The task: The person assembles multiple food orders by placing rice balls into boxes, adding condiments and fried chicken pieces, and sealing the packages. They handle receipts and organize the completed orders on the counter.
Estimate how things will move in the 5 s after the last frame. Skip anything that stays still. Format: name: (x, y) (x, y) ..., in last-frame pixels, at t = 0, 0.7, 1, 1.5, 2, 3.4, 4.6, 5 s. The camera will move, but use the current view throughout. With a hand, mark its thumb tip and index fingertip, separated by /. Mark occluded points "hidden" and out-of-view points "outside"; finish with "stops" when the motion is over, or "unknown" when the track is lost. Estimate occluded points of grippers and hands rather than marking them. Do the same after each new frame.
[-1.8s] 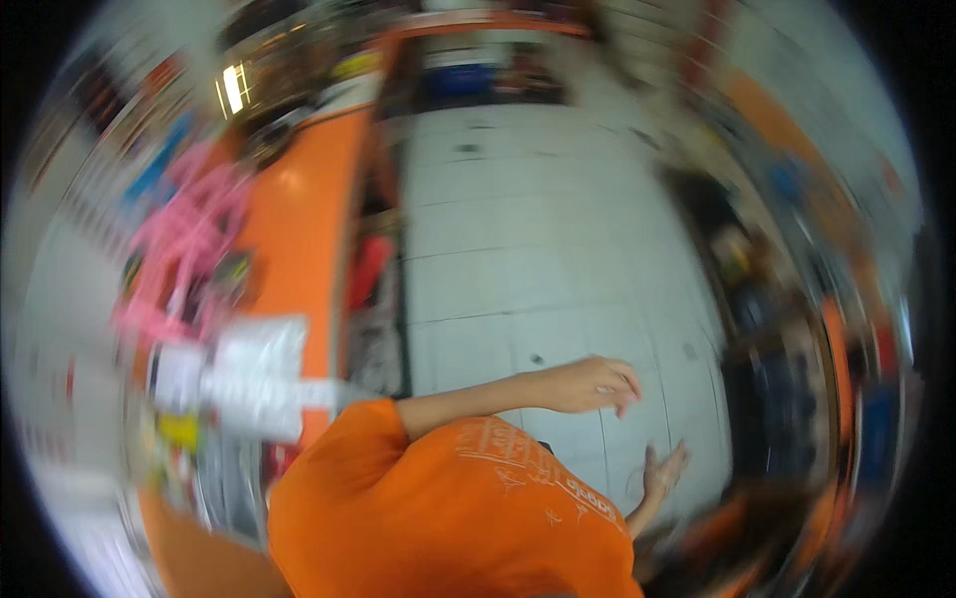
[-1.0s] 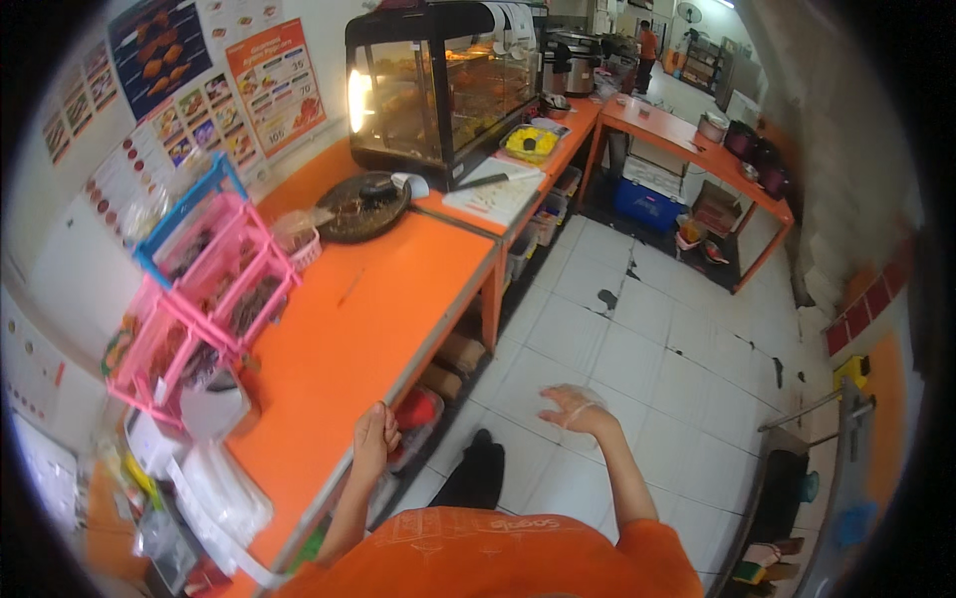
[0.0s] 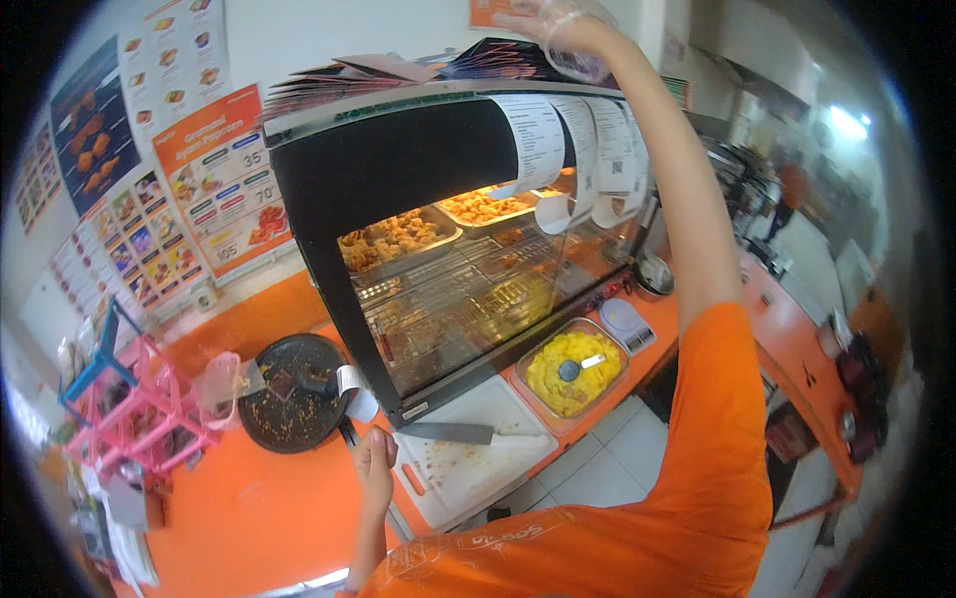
purple takeaway box: hidden hidden hidden (497, 48) (553, 45) (406, 453) (427, 508) (320, 472)
purple takeaway box: hidden hidden hidden hidden hidden (413, 457) (413, 457) (435, 462)
left hand: (373, 433)/(387, 458) (376, 463)/(398, 480) (404, 372)/(414, 391) (549, 59)/(501, 31) (526, 40)/(523, 37) (441, 479)/(397, 469) (364, 533)/(373, 523) (289, 488)/(282, 479)
right hand: (509, 24)/outside (495, 40)/(489, 31) (520, 44)/(504, 46) (639, 14)/outside (677, 62)/(665, 40) (447, 467)/(420, 443) (449, 464)/(430, 448) (426, 508)/(420, 456)

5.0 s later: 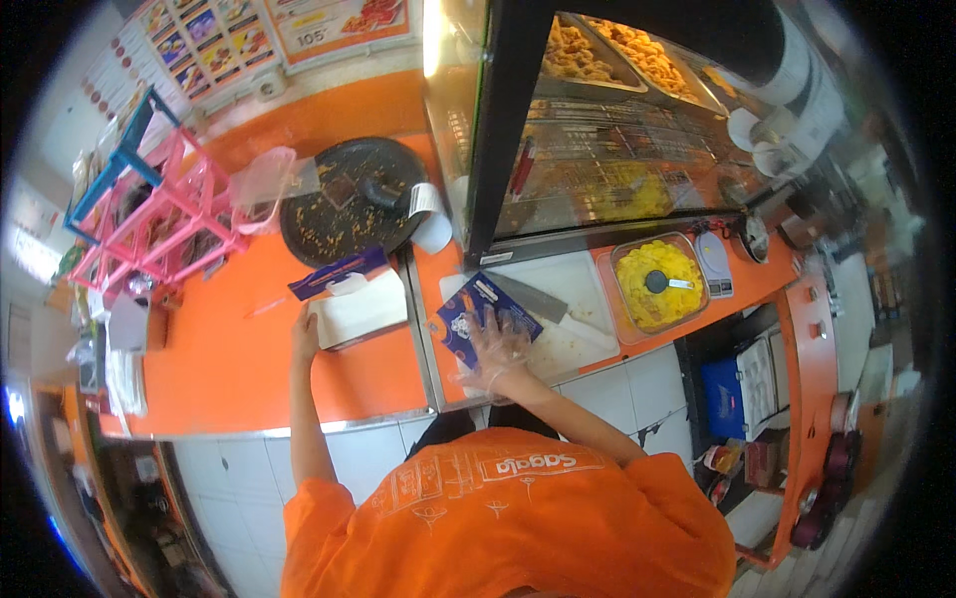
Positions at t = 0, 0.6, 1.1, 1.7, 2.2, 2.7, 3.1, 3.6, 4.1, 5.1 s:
purple takeaway box: (485, 321) (415, 315) (500, 381) (465, 348) (361, 345) (370, 341) (370, 341) (370, 341) hidden hidden
rice cooker lid: (847, 193) (847, 193) (847, 193) (847, 193) (847, 193) (847, 193) (847, 193) (847, 193) (838, 185) (812, 105)
left hand: (315, 312)/(309, 300) (431, 329)/(421, 311) (475, 350)/(480, 324) (411, 371)/(407, 354) (321, 362)/(301, 341) (591, 374)/(573, 344) (762, 381)/(763, 373) (793, 315)/(789, 312) (801, 271)/(797, 268) (803, 265)/(798, 262)
right hand: (463, 372)/(477, 312) (476, 368)/(468, 340) (559, 452)/(540, 427) (506, 341)/(509, 309) (523, 379)/(520, 342) (679, 398)/(679, 378) (742, 324)/(741, 309) (821, 260)/(830, 246) (835, 229)/(845, 208) (820, 153)/(819, 148)

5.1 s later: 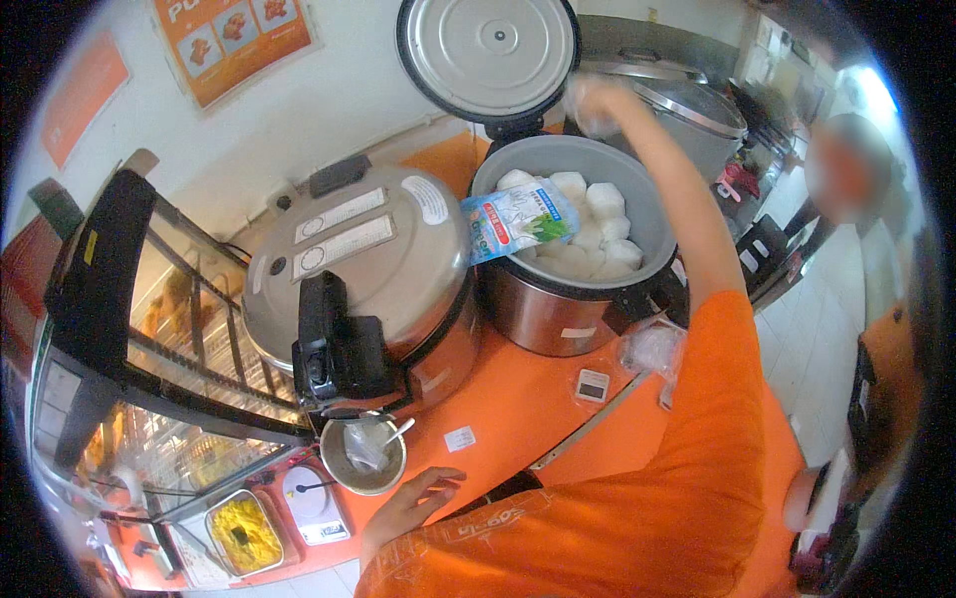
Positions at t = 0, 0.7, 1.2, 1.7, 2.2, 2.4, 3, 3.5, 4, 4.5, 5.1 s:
wrapped rice ball: hidden (613, 211) (515, 452) (513, 414) hidden hidden hidden hidden hidden hidden hidden
wrapped rice ball: hidden hidden hidden (624, 235) (526, 470) (498, 465) (489, 442) (546, 453) (494, 435) (529, 443) (567, 451)
wrapped rice ball: hidden hidden hidden hidden hidden hidden (588, 154) (517, 484) (482, 466) hidden hidden
left hand: (453, 495)/(462, 477) (500, 431)/(517, 407) (506, 453)/(511, 421) (501, 418)/(502, 386) (513, 475)/(524, 436) (486, 468)/(494, 438) (464, 439)/(485, 421) (530, 473)/(557, 445) (470, 457)/(491, 433) (504, 470)/(528, 444) (489, 479)/(510, 453)
right hand: (571, 115)/(571, 105) (625, 250)/(597, 197) (564, 271)/(563, 269) (612, 246)/(621, 226) (596, 215)/(595, 212) (546, 193)/(535, 172) (577, 156)/(588, 132) (555, 310)/(550, 290) (596, 227)/(596, 202) (517, 482)/(518, 443) (522, 518)/(517, 488)

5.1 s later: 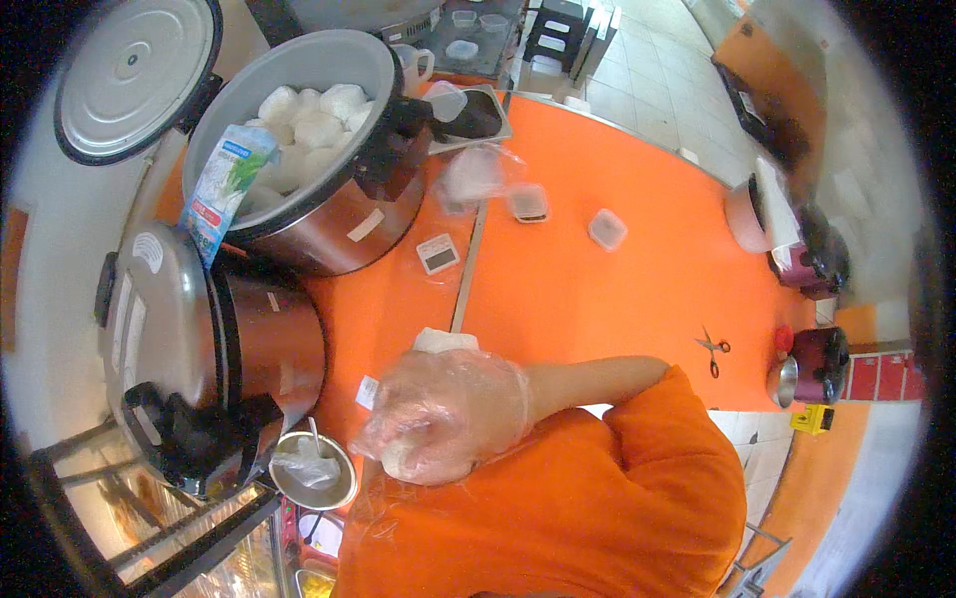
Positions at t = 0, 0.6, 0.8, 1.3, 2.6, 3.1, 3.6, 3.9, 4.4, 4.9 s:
wrapped rice ball: (445, 344) (427, 348) (419, 346) (422, 349) (435, 369) (422, 378) (384, 430) (366, 547) outside outside
wrapped rice ball: hidden (417, 395) (409, 391) (409, 394) (428, 421) (422, 428) (401, 463) (391, 556) outside outside
wrapped rice ball: (411, 453) (415, 450) (408, 447) (403, 449) (430, 477) (431, 482) (438, 499) (430, 565) outside outside
small lidded cup of dark sauce: (527, 202) (527, 202) (527, 207) (522, 298) (527, 329) (533, 329) (507, 361) (423, 471) outside outside
small lidded sauce cup: (606, 229) (606, 229) (606, 229) (606, 229) (530, 323) (532, 322) (499, 359) (416, 475) outside outside
left hand: (390, 430)/(401, 383) (388, 412)/(400, 364) (389, 406)/(402, 358) (397, 402)/(413, 354) (403, 453)/(417, 396) (400, 459)/(416, 396) (402, 508)/(400, 429) (417, 577)/(375, 534) outside outside
right hand: (416, 469)/(386, 444) (504, 206)/(517, 186) (502, 195)/(528, 175) (509, 291)/(517, 283) (517, 324)/(522, 307) (520, 328)/(520, 296) (458, 453)/(440, 433) (427, 516)/(413, 504) outside outside

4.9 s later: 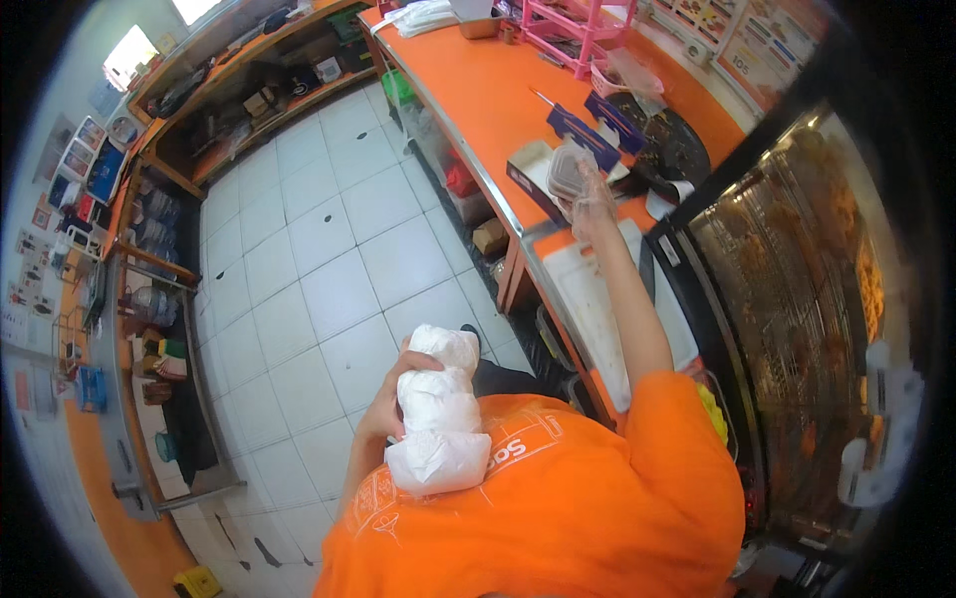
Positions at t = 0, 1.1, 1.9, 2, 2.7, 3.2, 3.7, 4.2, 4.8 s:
wrapped rice ball: hidden hidden hidden hidden hidden (536, 116) (524, 137) (516, 153) hidden
wrapped rice ball: (444, 350) (590, 199) hidden hidden (528, 110) (522, 87) (514, 111) (515, 119) hidden
wrapped rice ball: (438, 401) (548, 248) hidden hidden (493, 146) (585, 119) (583, 173) (586, 163) hidden
wrapped rice ball: (438, 460) (513, 272) (520, 167) (518, 165) (559, 179) stops
small lidded cup of dark sauce: (569, 176) (632, 270) stops
small lidded sauce cup: (571, 164) (638, 268) stops
left hand: (406, 444)/(438, 369) (537, 206)/(562, 231) (537, 182)/(550, 201) (534, 180)/(547, 198) (504, 105)/(513, 134) (519, 93)/(530, 117) (515, 123)/(519, 129) (522, 146)/(518, 120) (600, 430)/(582, 414)
right hand: (587, 165)/(577, 162) (635, 272)/(663, 247) (535, 162)/(534, 119) (539, 162)/(540, 124) (553, 158)/(573, 165) (567, 100)/(584, 96) (575, 159)/(588, 159) (622, 221)/(629, 209) (499, 517)/(507, 514)

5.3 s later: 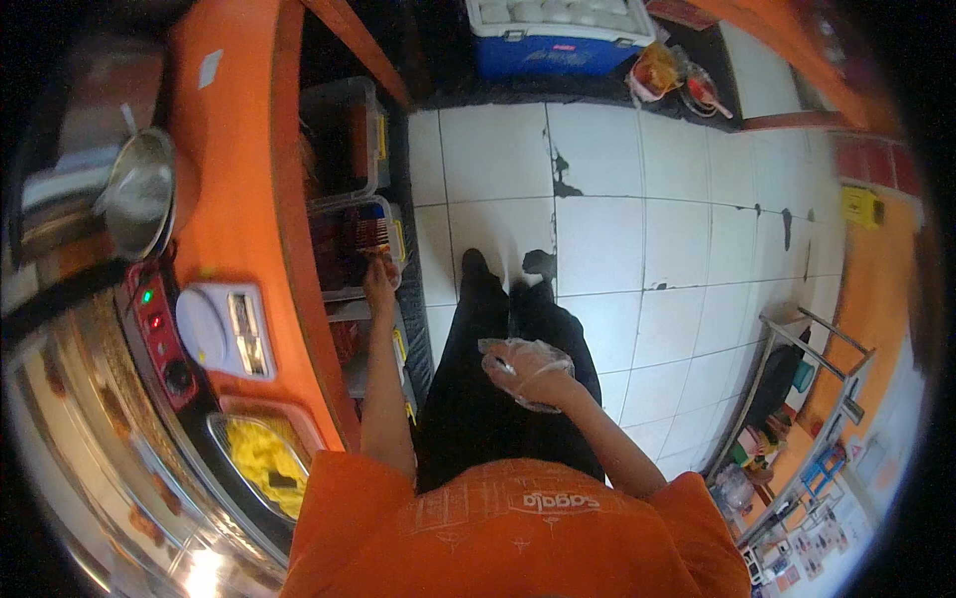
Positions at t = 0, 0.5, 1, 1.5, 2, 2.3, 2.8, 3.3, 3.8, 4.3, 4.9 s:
blue takeaway box: hidden hidden (289, 132) (292, 135) (361, 139) (467, 155) (347, 534) outside outside outside outside
blue takeaway box: hidden hidden hidden hidden hidden (506, 168) (365, 370) (328, 542) stops
left hand: (377, 260)/(391, 271) (322, 196)/(311, 190) (304, 150)/(295, 137) (292, 147)/(288, 142) (321, 161)/(314, 162) (433, 192)/(421, 204) (410, 551)/(402, 543) outside outside outside outside
right hand: (496, 366)/(496, 356) (452, 273)/(448, 271) (456, 223)/(445, 225) (464, 208)/(453, 214) (480, 210)/(472, 209) (536, 183)/(522, 187) (391, 429)/(371, 397) outside outside outside outside

